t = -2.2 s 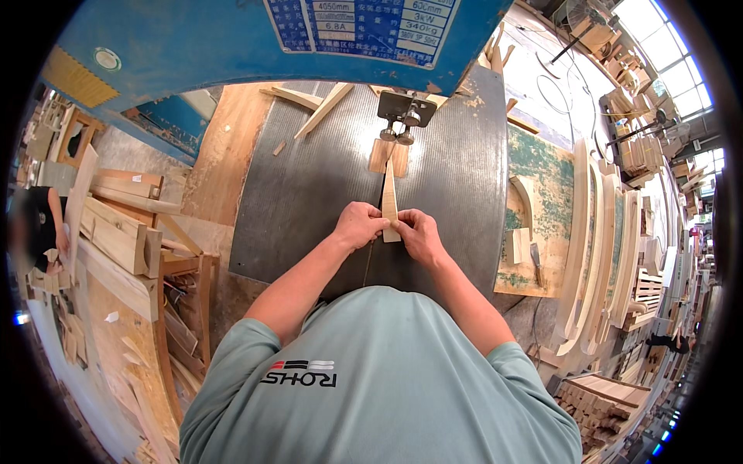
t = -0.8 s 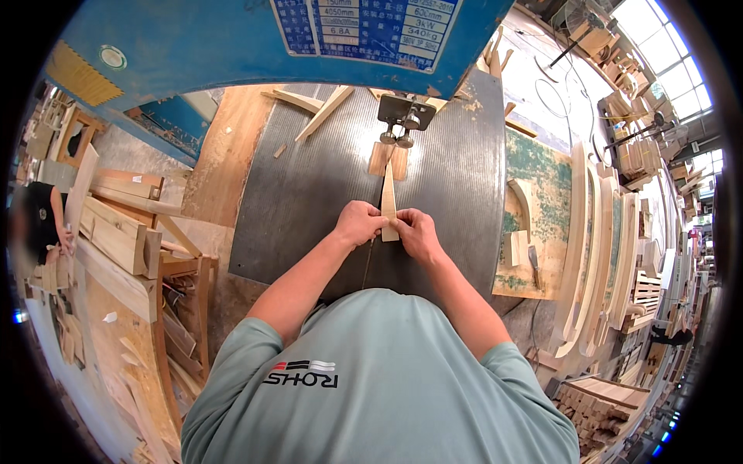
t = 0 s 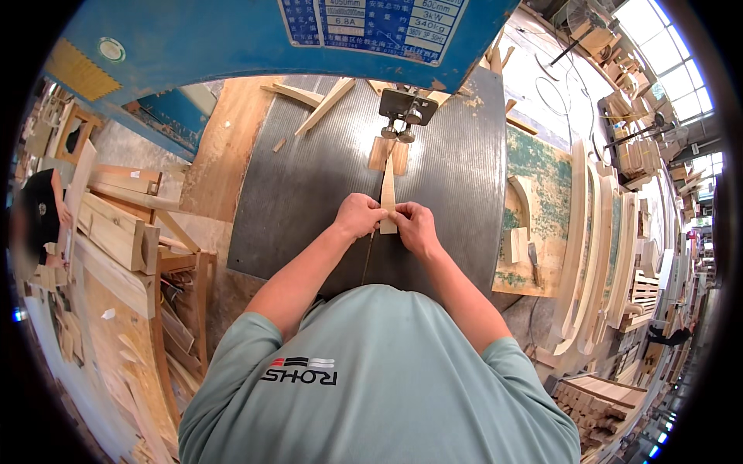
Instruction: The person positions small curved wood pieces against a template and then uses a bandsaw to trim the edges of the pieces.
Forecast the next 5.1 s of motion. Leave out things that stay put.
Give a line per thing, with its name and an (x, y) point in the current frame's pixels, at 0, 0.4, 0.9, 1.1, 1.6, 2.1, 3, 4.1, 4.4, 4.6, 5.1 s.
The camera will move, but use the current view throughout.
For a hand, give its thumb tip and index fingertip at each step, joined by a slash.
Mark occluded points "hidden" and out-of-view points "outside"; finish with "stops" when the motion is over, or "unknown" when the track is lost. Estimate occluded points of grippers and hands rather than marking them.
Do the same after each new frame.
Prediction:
small curved tapered wood piece: (388, 195) (388, 192) (388, 187) (388, 185) (389, 184) (388, 181) (389, 173) (392, 160) (393, 156) (392, 154) (393, 149)
left hand: (384, 214)/(381, 214) (384, 210)/(381, 212) (383, 211)/(378, 212) (382, 213)/(377, 216) (382, 209)/(379, 215) (381, 206)/(380, 213) (367, 203)/(364, 206) (281, 237)/(272, 231) stops
right hand: (391, 212)/(393, 212) (392, 209)/(393, 209) (391, 204)/(393, 203) (391, 199)/(394, 198) (392, 208)/(396, 204) (393, 200)/(398, 203) (393, 187)/(399, 191) (395, 169)/(400, 173) (396, 166)/(400, 170) (395, 163)/(400, 166) (393, 158)/(399, 162)

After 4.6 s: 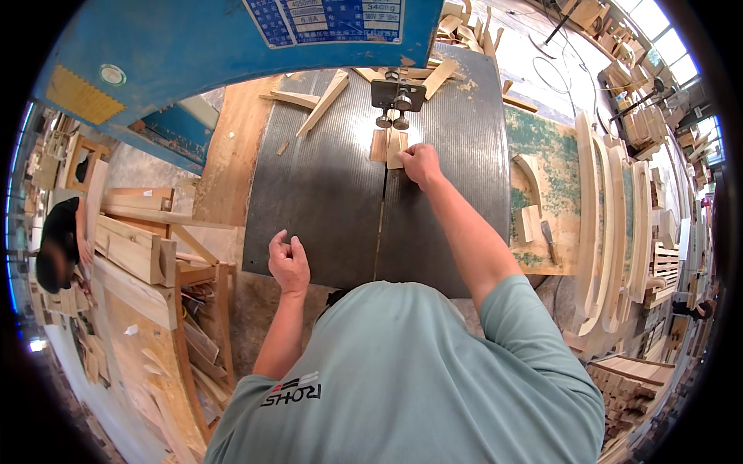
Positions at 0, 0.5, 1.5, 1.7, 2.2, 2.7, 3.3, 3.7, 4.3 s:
small curved tapered wood piece: (394, 146) (394, 141) (445, 227) (412, 261) (295, 361) (219, 404) (191, 413) (165, 393) (168, 385)
left hand: (295, 238)/(285, 233) (295, 239)/(284, 232) (305, 243)/(301, 237) (320, 251)/(322, 246) (253, 358)/(253, 352) (205, 415)/(203, 408) (196, 429)/(197, 425) (176, 410)/(177, 410) (169, 413)/(157, 409)
right hand: (398, 154)/(403, 157) (395, 149)/(401, 153) (447, 258)/(443, 259) (423, 299)/(417, 294) (332, 357)/(329, 357) (227, 395)/(217, 389) (180, 401)/(179, 396) (151, 380)/(152, 377) (149, 368)/(150, 362)

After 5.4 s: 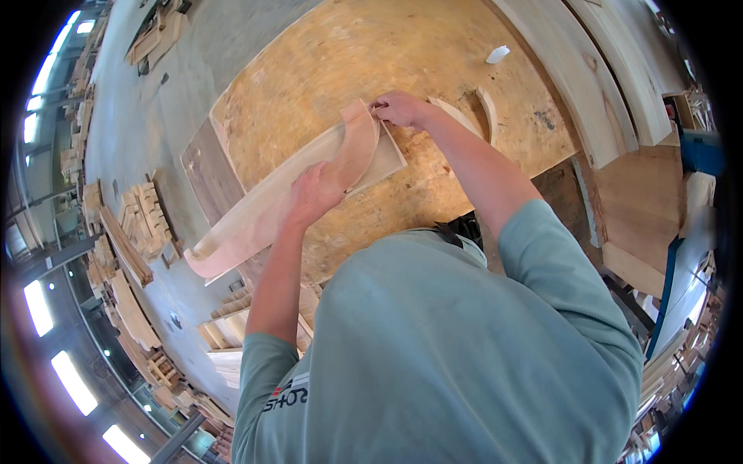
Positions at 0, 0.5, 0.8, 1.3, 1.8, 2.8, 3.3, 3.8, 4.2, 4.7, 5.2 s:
small curved tapered wood piece: (374, 153) (365, 154) (365, 157) (368, 157) (367, 161) (365, 162) stops
long pinkish curved template: (290, 211) (282, 207) (279, 205) (284, 208) (283, 212) (284, 213) (279, 213) stops
left hand: (341, 194)/(324, 163) (336, 189)/(318, 159) (332, 187)/(314, 156) (335, 193)/(319, 164) (332, 194)/(316, 167) (333, 198)/(319, 167) (331, 200)/(316, 168) (326, 203)/(317, 162) stops
right hand: (375, 114)/(370, 111) (376, 123)/(368, 120) (377, 134)/(369, 133) (374, 134)/(366, 132) (373, 132)/(366, 131) (369, 136)/(363, 132) (367, 135)/(364, 131) (372, 145)/(374, 145) stops

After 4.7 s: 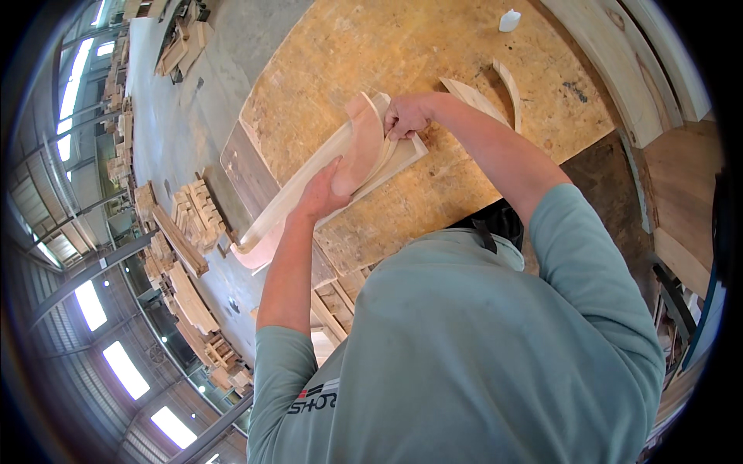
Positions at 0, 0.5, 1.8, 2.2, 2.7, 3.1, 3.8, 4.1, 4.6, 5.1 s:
long pinkish curved template: (304, 204) (305, 205) (328, 193) (323, 195) (323, 201) (327, 202) (307, 191) (296, 193) stops
left hand: (349, 199)/(339, 156) (349, 194)/(342, 161) (349, 165)/(348, 162) (339, 211)/(323, 167) (307, 234)/(293, 203) (306, 236)/(294, 211) (298, 240)/(281, 211) stops
right hand: (393, 140)/(393, 138) (393, 134)/(392, 136) (387, 133)/(389, 136) (389, 134)/(392, 140) (395, 128)/(396, 133) (394, 133)/(396, 139) (385, 134)/(391, 141) (381, 129)/(384, 136) (383, 124)/(376, 127) (390, 125)/(375, 128)

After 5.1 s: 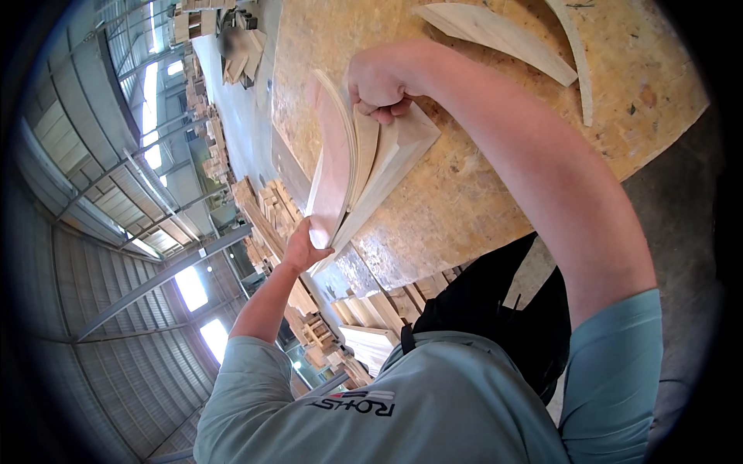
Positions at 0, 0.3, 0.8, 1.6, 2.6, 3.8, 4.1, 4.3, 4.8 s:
right hand: (381, 105)/(369, 113) (385, 104)/(370, 113) (379, 104)/(372, 118) (380, 108)/(378, 122) stops

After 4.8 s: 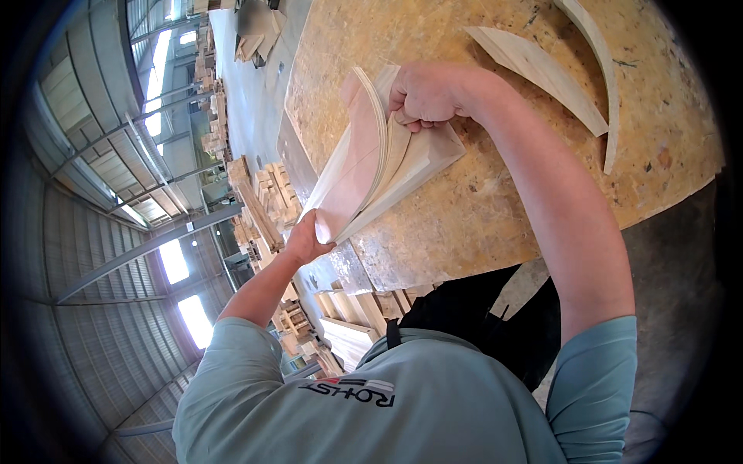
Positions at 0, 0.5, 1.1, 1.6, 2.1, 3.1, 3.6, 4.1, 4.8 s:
small curved tapered wood piece: (395, 155) (396, 153) (389, 156) (390, 156) (389, 157) (408, 159) (410, 158) (468, 168) (501, 378)
long pinkish curved template: (347, 193) (346, 192) (336, 192) (336, 192) (337, 195) (357, 202) (359, 199) (352, 206) (325, 217)
left hand: (332, 243)/(316, 211) (332, 244)/(316, 212) (331, 244)/(314, 211) (331, 245)/(314, 211) (330, 244)/(313, 211) (339, 241)/(327, 214) (340, 241)/(328, 214) (347, 239)/(333, 205) (467, 378)/(515, 366)
right hand: (401, 118)/(408, 126) (409, 117)/(418, 127) (407, 119)/(404, 129) (411, 123)/(406, 131) (409, 119)/(405, 127) (417, 137)/(421, 126) (419, 130)/(423, 126) (521, 149)/(532, 144) (528, 433)/(513, 431)

